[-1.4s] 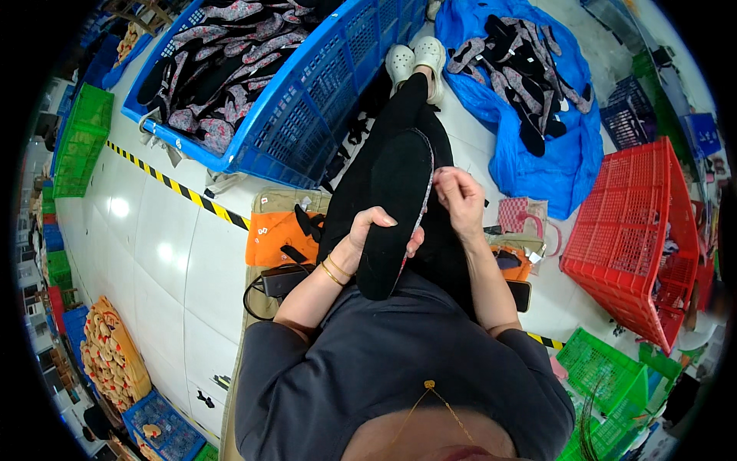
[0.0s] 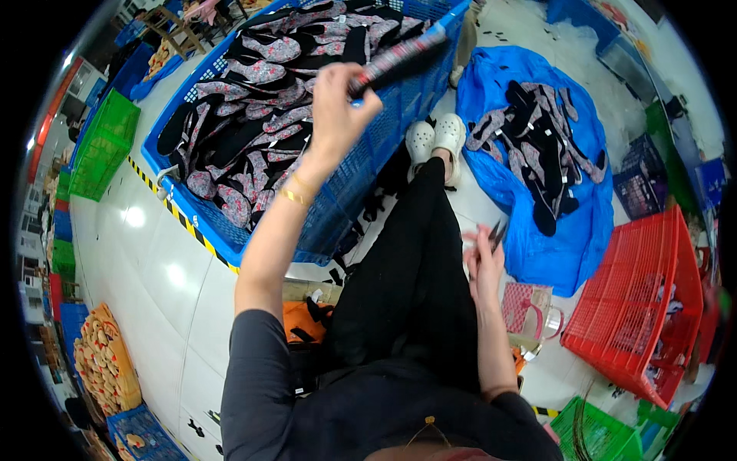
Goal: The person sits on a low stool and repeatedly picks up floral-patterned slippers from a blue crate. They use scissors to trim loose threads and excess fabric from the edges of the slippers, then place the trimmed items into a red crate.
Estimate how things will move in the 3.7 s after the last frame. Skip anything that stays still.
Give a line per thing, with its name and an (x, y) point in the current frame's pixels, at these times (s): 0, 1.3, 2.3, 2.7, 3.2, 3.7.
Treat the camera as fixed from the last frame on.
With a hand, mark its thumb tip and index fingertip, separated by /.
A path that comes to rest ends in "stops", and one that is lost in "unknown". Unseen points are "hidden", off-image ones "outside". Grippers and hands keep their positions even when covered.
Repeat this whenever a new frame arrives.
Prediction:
floral slipper with black sole: (394, 63) (430, 273) (428, 270) (429, 272) (436, 268) (431, 255)
small black thread scissors: (496, 235) (435, 324) (427, 327) (456, 308) (457, 288) (455, 289)
left hand: (367, 97)/(358, 77) (400, 332)/(402, 326) (399, 343)/(409, 335) (377, 366)/(390, 341) (413, 311)/(436, 290) (413, 295)/(420, 287)
right hand: (485, 235)/(479, 228) (442, 325)/(432, 328) (417, 314)/(423, 329) (438, 323)/(439, 304) (446, 297)/(446, 280) (447, 299)/(445, 282)

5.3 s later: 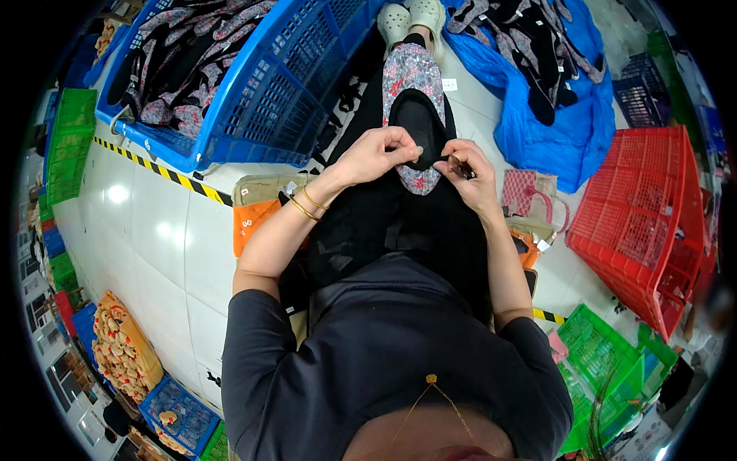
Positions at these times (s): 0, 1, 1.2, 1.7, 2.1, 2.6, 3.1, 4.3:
floral slipper with black sole: (415, 118) (417, 118) (417, 117) (416, 117) (420, 125) (418, 121) (417, 119) (369, 161)
small black thread scissors: (461, 167) (456, 165) (452, 166) (456, 155) (464, 157) (432, 172) (439, 174) (464, 157)
left hand: (417, 149)/(414, 155) (409, 171)/(413, 165) (414, 177)/(415, 169) (411, 179)/(408, 170) (406, 169)/(403, 165) (415, 163)/(411, 158) (417, 164)/(414, 158) (356, 151)/(391, 142)
right hand: (438, 168)/(452, 163) (435, 166)/(447, 162) (434, 170)/(444, 163) (431, 166)/(443, 164) (446, 164)/(447, 147) (434, 184)/(447, 171) (429, 180)/(443, 171) (454, 174)/(462, 148)

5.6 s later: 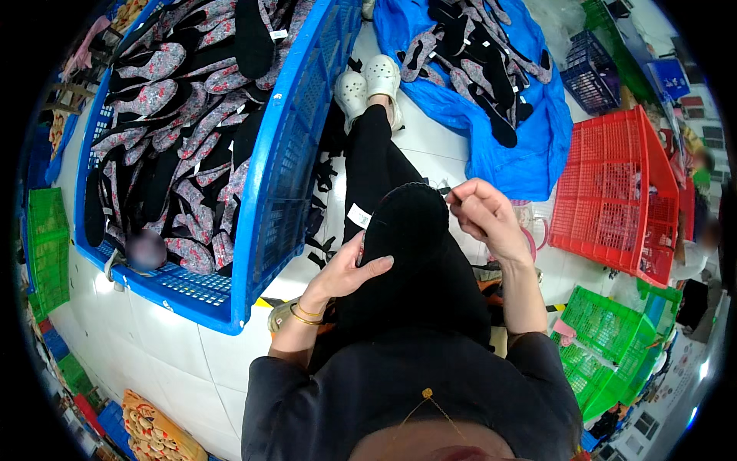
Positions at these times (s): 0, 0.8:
floral slipper with black sole: (403, 236) (443, 251)
small black thread scissors: (449, 192) (507, 201)
left hand: (390, 262)/(392, 226) (437, 275)/(426, 243)
right hand: (464, 201)/(452, 197) (513, 206)/(501, 210)

